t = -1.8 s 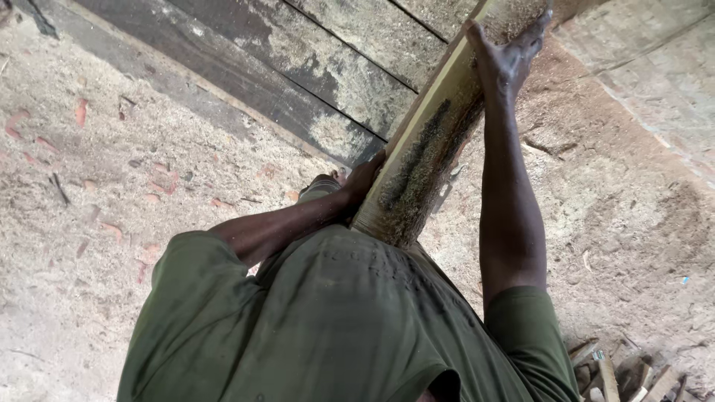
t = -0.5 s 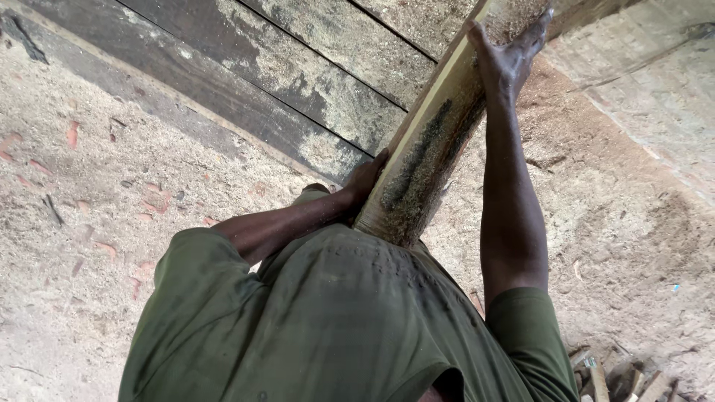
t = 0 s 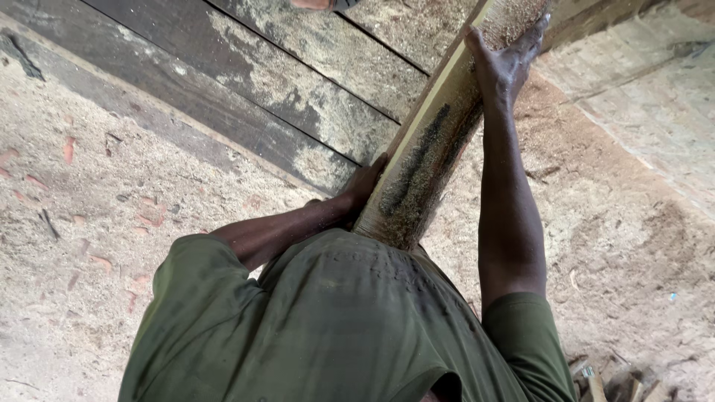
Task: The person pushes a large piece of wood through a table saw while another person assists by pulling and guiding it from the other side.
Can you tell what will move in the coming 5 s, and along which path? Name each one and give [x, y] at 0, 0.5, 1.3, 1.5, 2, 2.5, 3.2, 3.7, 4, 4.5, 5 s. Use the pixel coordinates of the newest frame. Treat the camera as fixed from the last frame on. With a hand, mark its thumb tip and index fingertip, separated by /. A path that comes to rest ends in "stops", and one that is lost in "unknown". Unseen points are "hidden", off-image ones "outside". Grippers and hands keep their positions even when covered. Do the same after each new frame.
long bark-edged wood slab: [444, 127] [449, 128] [447, 131] [446, 130] [448, 129] [450, 128] [458, 128] [460, 128] [461, 128] [464, 128] [471, 129]
left hand: [384, 156]/[377, 185] [387, 157]/[381, 189] [379, 163]/[381, 184] [377, 162]/[380, 184] [380, 159]/[375, 185] [384, 159]/[385, 177] [387, 159]/[385, 178] [388, 156]/[384, 181] [391, 157]/[388, 176] [391, 156]/[396, 160] [392, 158]/[397, 146]
right hand: [473, 35]/[551, 19] [479, 29]/[565, 13] [473, 36]/[562, 22] [476, 39]/[563, 22] [481, 31]/[575, 13] [484, 30]/[582, 13] [493, 26]/[596, 13] [500, 30]/[608, 13] [501, 23]/[613, 8] [510, 22]/[625, 3] [516, 92]/[602, 63]

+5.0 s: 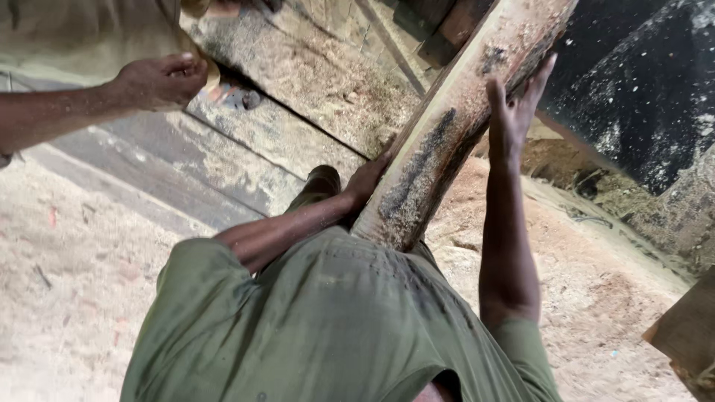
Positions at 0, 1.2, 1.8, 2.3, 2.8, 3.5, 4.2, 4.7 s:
long bark-edged wood slab: [456, 123] [470, 122] [475, 100] [495, 66] [517, 45] [554, 9] outside outside
left hand: [387, 155]/[390, 149] [403, 153]/[399, 150] unknown
right hand: [492, 82]/[557, 59] [443, 176]/[489, 143] [467, 133]/[514, 103] [503, 116]/[515, 100] [530, 95]/[533, 87] [581, 37]/[584, 23] outside outside

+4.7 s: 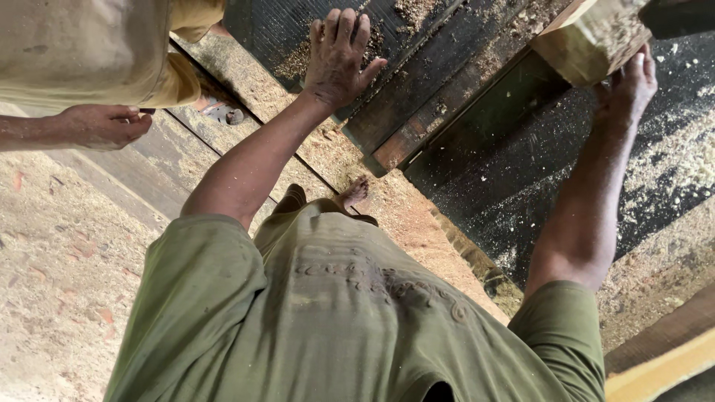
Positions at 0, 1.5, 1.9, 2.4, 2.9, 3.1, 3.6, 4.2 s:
long bark-edged wood slab: [594, 36] [599, 142] [503, 193] [444, 203] [426, 212] [419, 211] [423, 218] [419, 211]
right hand: [646, 54]/[644, 39] [583, 187]/[649, 193] [465, 216]/[529, 213] [409, 239]/[458, 233] [435, 207]/[456, 202] [425, 213]/[446, 209] [442, 206]/[456, 205] [430, 212]/[448, 212]

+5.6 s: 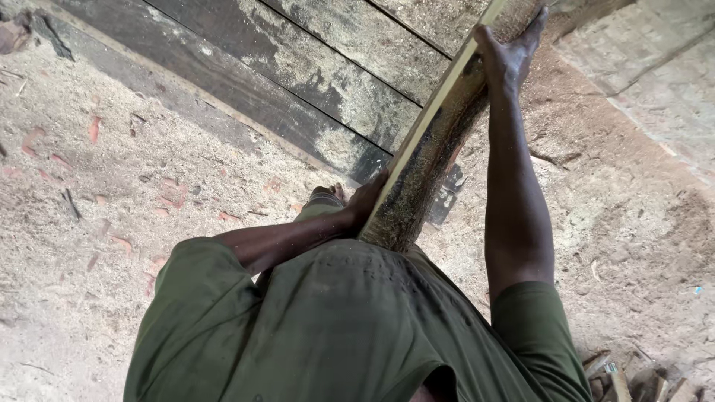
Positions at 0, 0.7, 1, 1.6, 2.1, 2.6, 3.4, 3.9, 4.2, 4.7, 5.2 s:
long bark-edged wood slab: [447, 125] [446, 127] [447, 126] [449, 121] [455, 124] [455, 127] [455, 130] [456, 127] [458, 127] [464, 136] [467, 136]
left hand: [383, 173]/[387, 180] [382, 172]/[386, 190] [383, 174]/[385, 187] [387, 168]/[390, 195] [386, 172]/[388, 204] [386, 173]/[386, 203] [388, 171]/[389, 195] [388, 173]/[382, 200] [389, 174]/[382, 202] [393, 180]/[393, 197] [392, 179]/[394, 207]
right hand: [477, 35]/[551, 14] [479, 32]/[555, 12] [482, 32]/[556, 12] [491, 25]/[567, 10] [496, 22]/outside [493, 28]/[580, 0] [503, 19]/outside [509, 21]/[596, 1] [511, 22]/outside [520, 24]/[619, 3] [532, 47]/[634, 15]

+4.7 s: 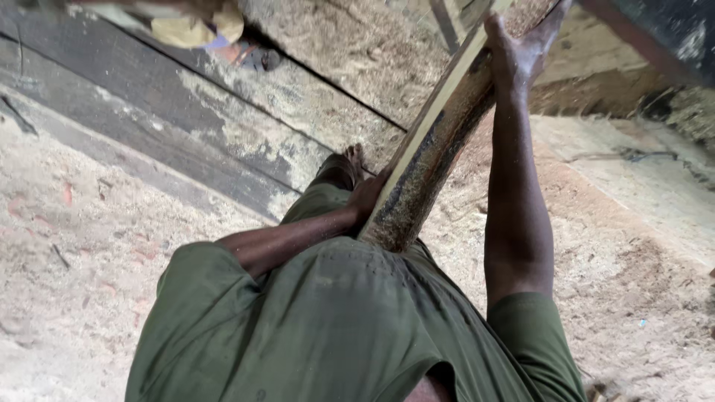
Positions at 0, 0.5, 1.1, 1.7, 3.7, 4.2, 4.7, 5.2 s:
long bark-edged wood slab: [449, 125] [453, 122] [462, 122] [471, 130] [506, 51] [531, 30] [560, 13] outside
left hand: [386, 171]/[386, 192] [385, 170]/[388, 200] [387, 167]/[392, 192] [392, 168]/[401, 180] unknown
right hand: [490, 22]/[570, 1] [503, 37]/[584, 7] [435, 149]/[501, 120] [439, 156]/[511, 127] [517, 97]/[514, 84] [550, 76]/[539, 67] [582, 44]/[581, 33] outside

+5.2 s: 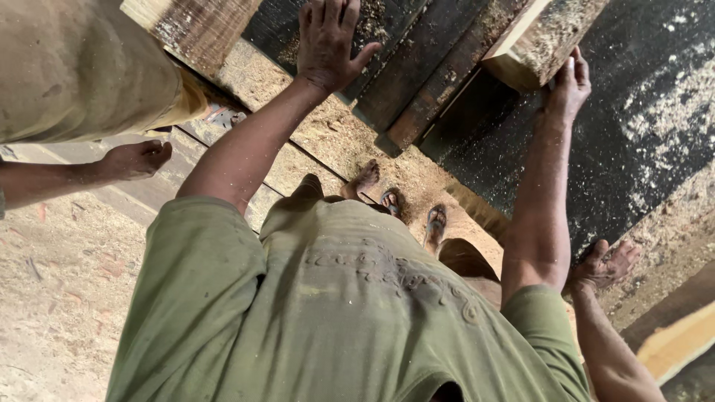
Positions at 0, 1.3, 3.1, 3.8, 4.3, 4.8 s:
long bark-edged wood slab: [545, 40] hidden [514, 176] [450, 189] [438, 189] [433, 180]
left hand: [374, 43]/outside [380, 60]/[356, 17] [425, 95]/[406, 45] [412, 255]/[406, 210] [388, 228]/[389, 227] [391, 221]/[393, 232]
right hand: [569, 59]/[574, 47] [540, 95]/[561, 70] [456, 231]/[518, 220] [429, 231]/[422, 228] [427, 234]/[416, 245] [433, 218]/[425, 233]

